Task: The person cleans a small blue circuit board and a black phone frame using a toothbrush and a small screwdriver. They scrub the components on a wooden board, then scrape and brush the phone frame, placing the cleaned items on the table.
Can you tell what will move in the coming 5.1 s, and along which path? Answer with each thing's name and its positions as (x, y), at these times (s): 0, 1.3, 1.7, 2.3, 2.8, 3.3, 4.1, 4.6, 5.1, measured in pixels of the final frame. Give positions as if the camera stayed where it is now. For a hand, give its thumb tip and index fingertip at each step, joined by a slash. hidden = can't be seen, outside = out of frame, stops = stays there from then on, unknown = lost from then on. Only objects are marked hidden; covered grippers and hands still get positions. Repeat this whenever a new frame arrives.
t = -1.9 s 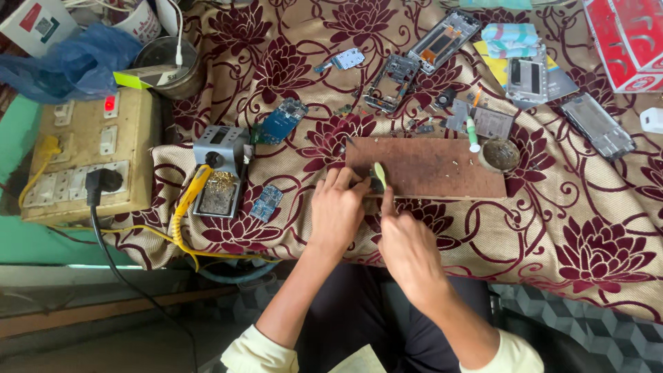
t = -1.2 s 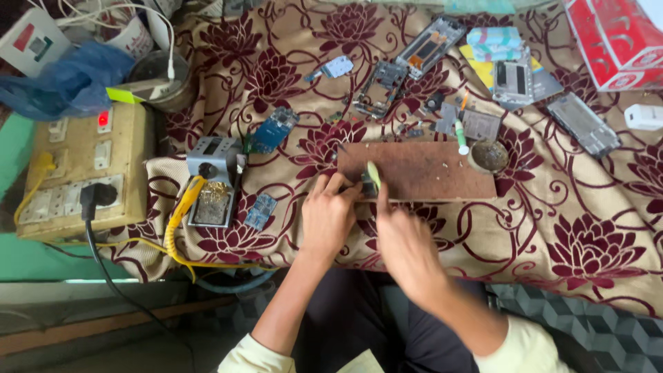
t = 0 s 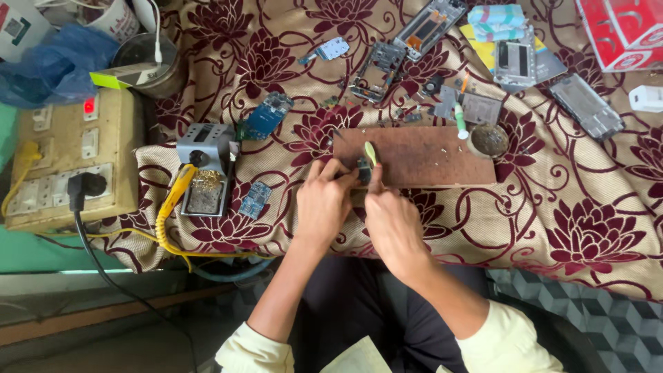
yellow toothbrush: (376, 171) (372, 176) (380, 185) (393, 180) (394, 176) (394, 179) (389, 179) (380, 189) (377, 184)
large blue circuit board: (265, 116) (265, 116) (265, 116) (265, 116) (311, 75) (331, 63) (289, 54) stops
left hand: (348, 190)/(357, 174) (351, 192)/(359, 178) (349, 192)/(357, 178) (313, 143)/(309, 138) (293, 70)/(295, 57) (327, 80)/(311, 71) (373, 192)/(354, 157) (369, 193)/(358, 172) (369, 191)/(359, 173)
right hand: (384, 204)/(390, 169) (381, 214)/(384, 172) (387, 219)/(387, 176) (387, 199)/(391, 166) (393, 195)/(397, 162) (391, 198)/(393, 167) (391, 201)/(392, 175) (393, 232)/(390, 188) (390, 229)/(386, 181)

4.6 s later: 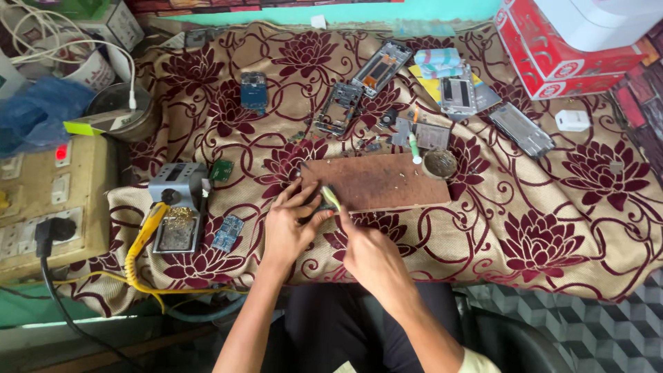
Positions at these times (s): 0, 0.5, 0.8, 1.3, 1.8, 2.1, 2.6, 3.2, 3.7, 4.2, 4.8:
yellow toothbrush: (341, 211) (337, 207) (341, 215) (359, 200) (391, 202) (391, 202) (390, 201) (388, 201) (377, 209) (349, 214) (319, 211)
small blue L-shaped circuit board: (322, 205) (322, 203) (325, 197) (325, 197) (302, 201) (290, 187) (282, 188) (299, 192) (305, 192) (311, 199) (310, 205)
left hand: (330, 216)/(320, 197) (330, 214)/(320, 197) (330, 214)/(321, 197) (323, 204)/(318, 194) (300, 204)/(300, 198) (291, 201)/(282, 187) (280, 199)/(277, 192) (294, 208)/(287, 189) (295, 207)/(296, 198) (296, 205)/(297, 201) (295, 209)/(299, 204)
right hand: (356, 251)/(349, 210) (353, 248)/(345, 203) (356, 250)/(346, 205) (365, 219)/(358, 206) (382, 220)/(382, 220) (377, 213)/(376, 212) (375, 211)/(375, 210) (375, 211)/(373, 211) (379, 205)/(357, 197) (360, 232)/(351, 207) (332, 238)/(320, 214)

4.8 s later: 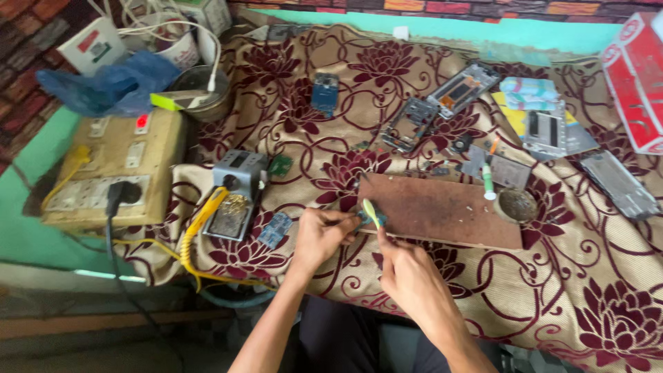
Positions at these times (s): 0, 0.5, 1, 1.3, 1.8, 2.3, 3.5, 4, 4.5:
yellow toothbrush: (380, 228) (385, 228) (446, 228) (464, 232) (461, 233) (457, 232) (395, 233) (379, 239) (433, 224)
left hand: (354, 219)/(358, 214) (353, 217)/(357, 213) (356, 218)/(354, 207) (360, 219)/(357, 203) (358, 219)/(356, 206) (353, 221)/(360, 212) (373, 231)/(355, 205) (366, 229)/(359, 214) (307, 187)/(315, 185)
right hand: (389, 260)/(380, 231) (390, 258)/(384, 226) (445, 232)/(431, 224) (461, 230)/(454, 237) (455, 234)/(447, 236) (451, 234)/(444, 238) (402, 245)/(395, 222) (391, 262)/(385, 236) (428, 230)/(417, 216)

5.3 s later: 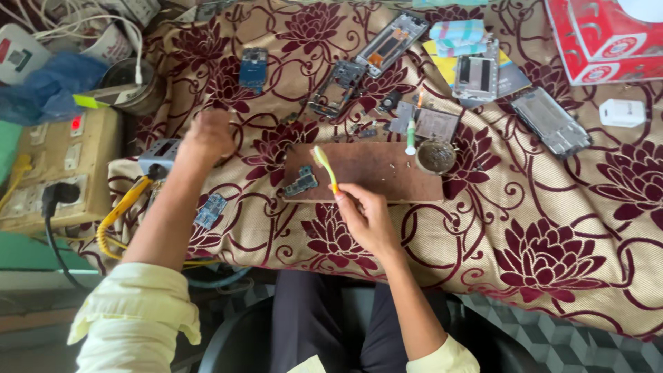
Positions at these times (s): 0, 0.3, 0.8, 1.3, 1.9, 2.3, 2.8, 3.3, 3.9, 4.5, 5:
yellow toothbrush: (334, 183) (332, 184) (335, 186) (333, 186) (318, 202) (324, 201) (329, 206) (303, 196) (301, 194) (363, 207) (361, 212)
small blue L-shaped circuit board: (301, 182) (301, 182) (306, 183) (302, 185) (297, 189) (295, 189) (287, 180) (284, 172) (280, 174) (258, 163) (223, 161)
small green circuit board: (226, 78) (234, 53) (249, 49) stops
left hand: (224, 138)/(225, 131) (215, 68)/(200, 51) (305, 193)/(292, 166) (295, 191)/(285, 170) (297, 198)/(291, 181) (293, 199)/(295, 180) (279, 189)/(283, 172) (287, 189)/(286, 175) (286, 191)/(286, 176) (248, 175)/(244, 155) (270, 155)/(259, 131)
right hand: (338, 199)/(331, 190) (337, 198)/(330, 192) (340, 200)/(335, 173) (337, 202)/(332, 178) (319, 213)/(317, 194) (330, 210)/(326, 200) (336, 215)/(330, 208) (307, 212)/(307, 199) (303, 220)/(307, 192) (366, 211)/(353, 199) (358, 221)/(353, 223)

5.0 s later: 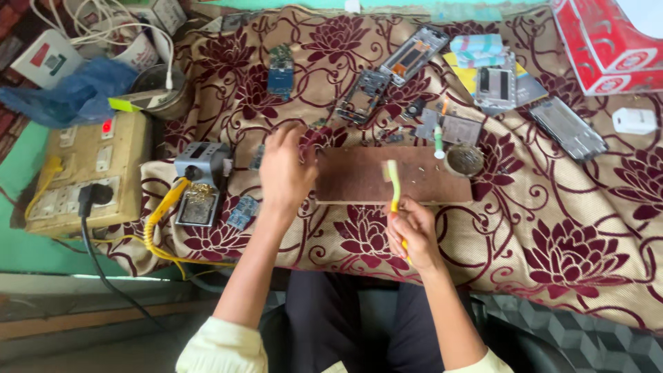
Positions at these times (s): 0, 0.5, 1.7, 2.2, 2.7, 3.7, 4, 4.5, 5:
yellow toothbrush: (396, 207) (404, 215) (412, 211) (423, 204) (405, 201) (396, 209) (374, 208) (415, 173) (419, 159)
black phone frame: (363, 96) (370, 92) (339, 79) (355, 179) (342, 182) (341, 177) (341, 179) (333, 173) (334, 173)
left hand: (308, 150)/(298, 127) (361, 92)/(360, 93) (316, 104)/(321, 90) (349, 212)/(329, 167) (343, 209)/(303, 156) (329, 201)/(309, 155) (330, 205)/(314, 159) (301, 182)/(300, 158) (328, 210)/(314, 161)
right hand: (392, 216)/(388, 218) (379, 224)/(405, 238) (393, 218)/(405, 237) (408, 211)/(413, 206) (405, 210)/(397, 202) (387, 221)/(387, 212) (357, 225)/(365, 216) (399, 183)/(409, 169) (444, 153)/(449, 145)

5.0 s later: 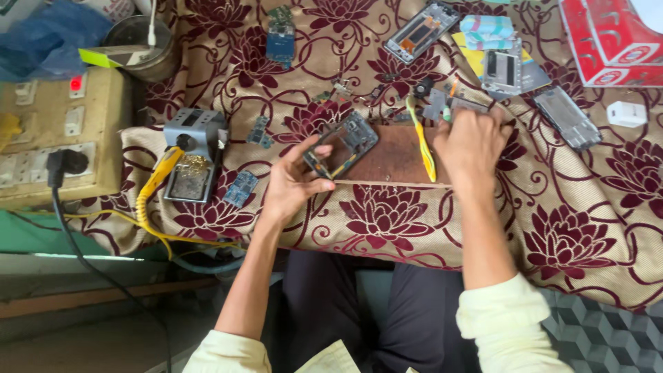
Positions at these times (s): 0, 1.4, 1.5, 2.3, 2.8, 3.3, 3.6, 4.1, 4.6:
black phone frame: (341, 147) (342, 150) (341, 149) (348, 163) (348, 170) stops
small green and white screwdriver: (446, 111) (373, 178) (374, 178) (387, 185) (394, 188) (402, 192) (395, 191) (400, 195) hidden
left hand: (334, 186)/(319, 134) (346, 131)/(320, 110) (345, 129)/(325, 119) (339, 117)/(324, 130) (339, 130)/(331, 139) (332, 132)/(324, 140) (330, 139)/(328, 136) (327, 135)/(322, 145) (331, 141)/(328, 139)
right hand: (449, 129)/(453, 122) (384, 182)/(380, 171) (385, 183)/(383, 172) (394, 189)/(402, 193) (377, 179)/(385, 191) (388, 182)/(393, 179) (386, 182)/(398, 192) (387, 183)/(391, 188) (378, 186)/(392, 195)

